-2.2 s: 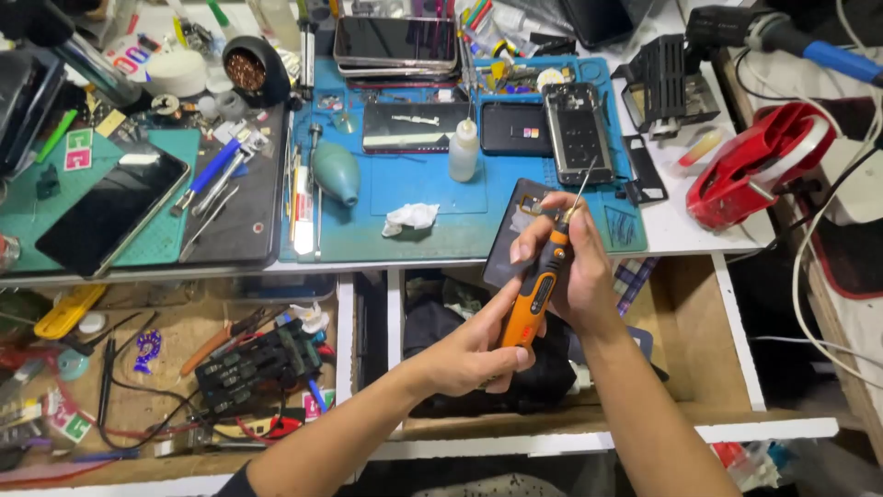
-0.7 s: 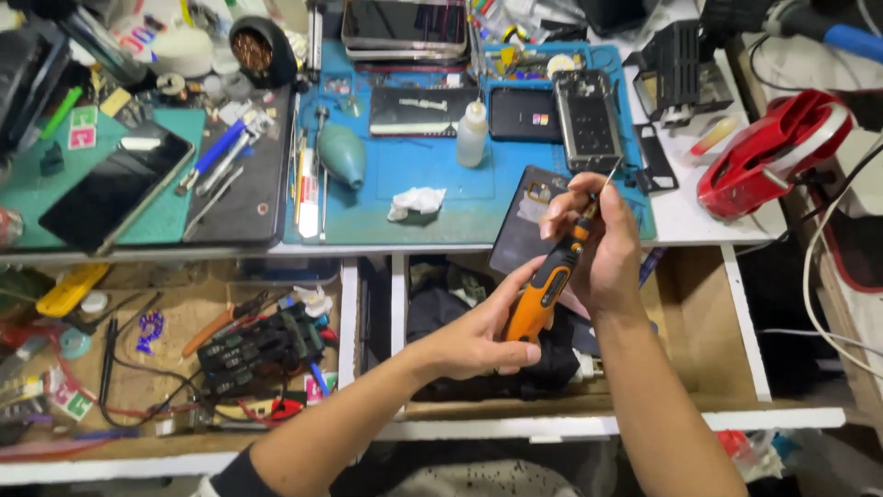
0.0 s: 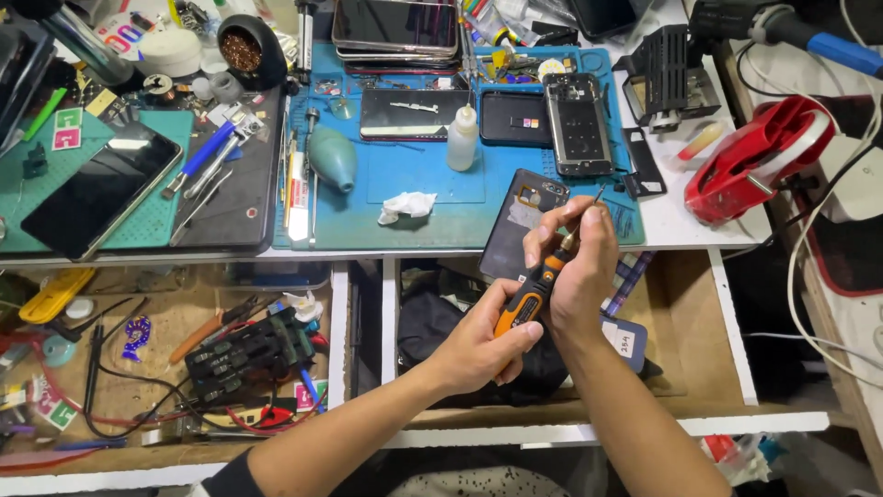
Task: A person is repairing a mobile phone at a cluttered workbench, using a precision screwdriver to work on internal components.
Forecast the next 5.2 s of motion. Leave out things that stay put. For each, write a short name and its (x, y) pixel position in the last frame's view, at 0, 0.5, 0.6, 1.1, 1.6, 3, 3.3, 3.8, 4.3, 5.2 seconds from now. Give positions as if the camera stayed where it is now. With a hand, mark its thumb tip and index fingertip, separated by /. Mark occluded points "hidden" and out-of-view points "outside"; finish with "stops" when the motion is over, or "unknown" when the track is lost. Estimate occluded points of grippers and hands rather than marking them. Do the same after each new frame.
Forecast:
orange and black rotary tool: (539, 289) (564, 304) (566, 306) (548, 309) (486, 390) (486, 384) (493, 379) (502, 373) (497, 369) (502, 365)
left hand: (531, 332)/(534, 304) (557, 352)/(551, 324) (558, 357)/(555, 328) (499, 291)/(511, 301) (393, 354)/(370, 371) (397, 314)/(386, 320) (415, 300)/(404, 313) (421, 296)/(413, 297) (426, 292)/(415, 292) (425, 281)/(411, 285)
right hand: (593, 208)/(568, 210) (633, 217)/(599, 227) (641, 218)/(604, 226) (562, 209)/(535, 233) (417, 368)/(433, 391) (418, 312)/(436, 346) (426, 301)/(449, 339) (430, 298)/(456, 335) (434, 300)/(460, 335) (433, 285)/(470, 345)

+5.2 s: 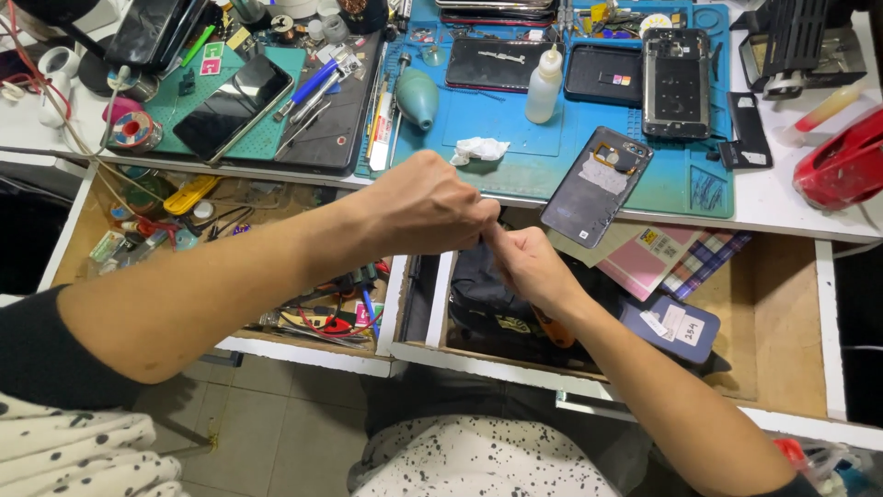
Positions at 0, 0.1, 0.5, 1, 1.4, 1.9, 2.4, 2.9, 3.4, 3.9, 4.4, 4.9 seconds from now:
orange and black rotary tool: (539, 304) (539, 292) (524, 288) (535, 274) (558, 288) (531, 270) (534, 273) (511, 243) (502, 220) (488, 196) (488, 193) (421, 145)
dark gray phone back cover: (596, 186) (596, 186) (596, 186) (596, 186) (596, 186) (596, 186) (596, 186) (596, 186) (585, 175) (584, 241) (528, 211) (514, 219)
left hand: (477, 212)/(464, 215) (464, 207)/(457, 207) (488, 216)/(500, 203) (519, 229)/(534, 206) (566, 304)/(569, 236) (541, 287)/(555, 259) (538, 290)/(556, 251) (514, 259)/(526, 217) (512, 239)/(520, 208) (518, 227)/(503, 208) (515, 225)/(501, 208) (464, 161)/(441, 156)
right hand: (485, 217)/(512, 281) (510, 198)/(527, 257) (516, 219)/(494, 213) (525, 203)/(522, 210) (569, 237)/(558, 237) outside (829, 474)/(828, 467) outside (581, 215)/(581, 244) (594, 305)/(594, 342) (570, 235)/(521, 220) (526, 223)/(476, 201)

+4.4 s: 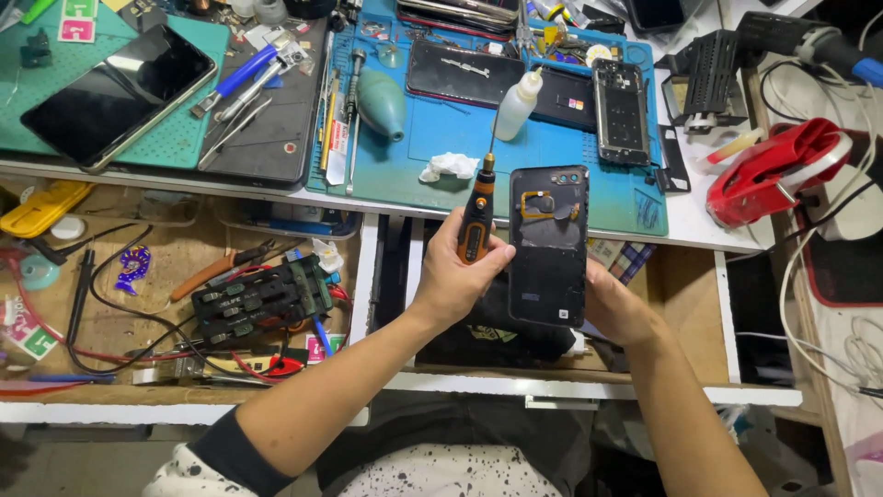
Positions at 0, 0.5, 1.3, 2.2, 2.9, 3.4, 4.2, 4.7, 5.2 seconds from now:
orange and black rotary tool: (477, 217) (414, 166) (426, 169) (487, 151) (488, 136) (490, 121) (431, 130) (491, 174) (470, 171)
dark gray phone back cover: (548, 246) (533, 253) (538, 268) (563, 278) (563, 259) (568, 269) (576, 152) (614, 189) (618, 186)
left hand: (507, 250)/(491, 232) (463, 186)/(436, 179) (471, 197)/(446, 182) (499, 212)/(485, 193) (519, 192)/(498, 172) (516, 172)/(498, 160) (483, 165)/(463, 161) (515, 213)/(502, 173) (482, 220)/(458, 151)
right hand: (589, 270)/(525, 248) (538, 255)/(479, 229) (532, 279)/(486, 249) (613, 211)/(506, 261) (609, 202)/(514, 226) (608, 204)/(513, 248) (666, 204)/(589, 170) (590, 202)/(572, 156) (587, 202)/(574, 160)

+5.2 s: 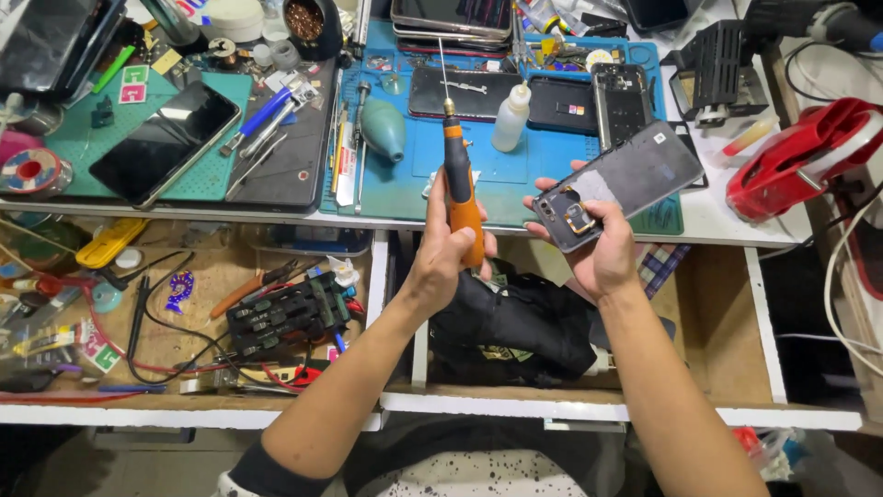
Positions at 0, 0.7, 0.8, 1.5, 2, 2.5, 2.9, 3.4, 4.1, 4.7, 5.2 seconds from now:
orange and black rotary tool: (459, 182) (475, 188) (474, 183) (476, 183) (476, 187) (470, 211) (451, 233) (445, 246) (447, 244) stops
dark gray phone back cover: (617, 186) (605, 176) (596, 179) (600, 181) (597, 179) stops
left hand: (473, 228)/(449, 165) (494, 264)/(464, 170) (490, 259)/(463, 172) (510, 247)/(498, 168) (486, 263)/(471, 164) (483, 221)/(477, 184) (481, 225)/(488, 189) (478, 241)/(489, 201) stops
right hand: (586, 204)/(572, 164) (588, 191)/(569, 150) (578, 196)/(557, 153) (581, 200)/(561, 151) (578, 199)/(560, 151) (579, 200)/(559, 150) (569, 196)/(572, 142) (568, 195)/(569, 144) (564, 198)/(559, 149) (571, 196)/(572, 145) (567, 194)/(568, 144)

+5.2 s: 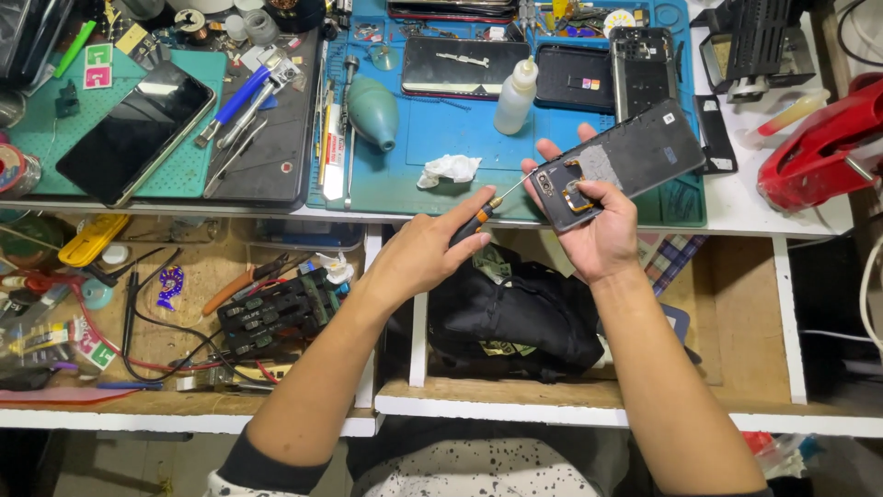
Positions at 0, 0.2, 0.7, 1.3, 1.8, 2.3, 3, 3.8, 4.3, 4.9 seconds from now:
right hand: (580, 188)/(582, 129) (581, 188)/(582, 131) (582, 188)/(584, 131) (581, 187)/(591, 128) (580, 187)/(589, 128) (584, 190)/(595, 130) (582, 190)/(594, 129) (572, 198)/(562, 138) stops

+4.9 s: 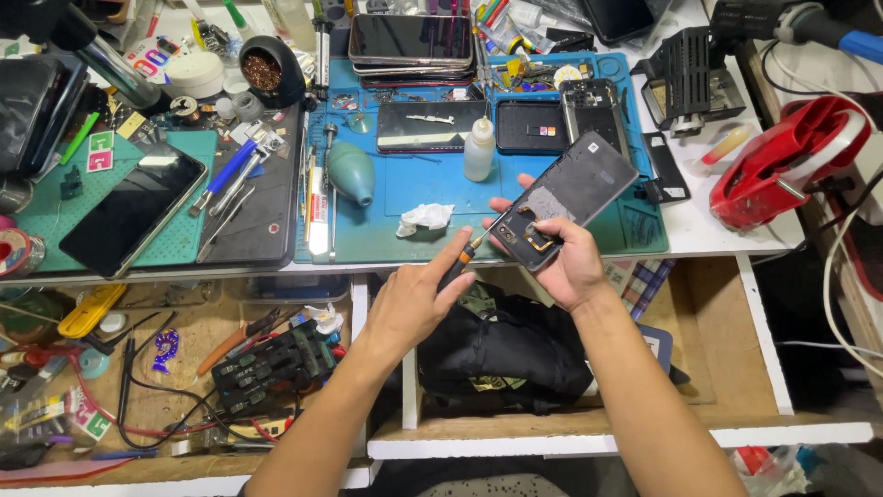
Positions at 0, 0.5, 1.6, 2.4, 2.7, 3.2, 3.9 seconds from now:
orange and black rotary tool: (443, 280) (435, 282) (441, 284) (425, 274) (431, 284) (419, 274) (408, 266)
left hand: (470, 278)/(470, 233) (461, 278)/(461, 235) (463, 289)/(467, 238) (452, 270)/(453, 225) (457, 286)/(466, 242) (446, 272)/(449, 226) (432, 261)/(433, 216)
right hand: (539, 229)/(520, 179) (535, 229)/(516, 181) (563, 204)/(525, 192) (554, 209)/(522, 185) (549, 210)/(519, 186) stops

